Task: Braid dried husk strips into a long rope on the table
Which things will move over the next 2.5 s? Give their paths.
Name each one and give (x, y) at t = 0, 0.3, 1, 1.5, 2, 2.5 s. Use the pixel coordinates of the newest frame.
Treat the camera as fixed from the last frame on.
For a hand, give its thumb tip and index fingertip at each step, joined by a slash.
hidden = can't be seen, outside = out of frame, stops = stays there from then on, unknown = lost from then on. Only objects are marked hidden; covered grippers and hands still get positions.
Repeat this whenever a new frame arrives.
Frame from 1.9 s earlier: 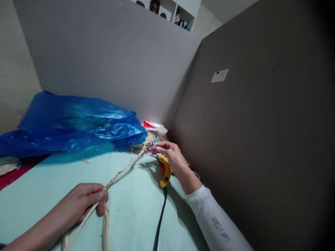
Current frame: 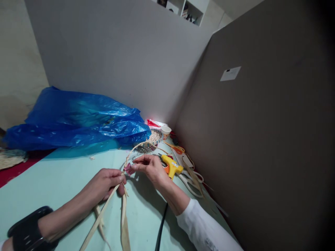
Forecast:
left hand: (128, 178)/(126, 185) (128, 182)/(125, 189) (127, 180)/(123, 188) (127, 177)/(124, 183) (130, 173)/(129, 178) (130, 174)/(128, 180)
right hand: (129, 167)/(134, 163) (128, 169)/(130, 165) (132, 180)/(130, 173) (136, 164)/(134, 164) (135, 156)/(131, 155) (133, 156)/(129, 154)

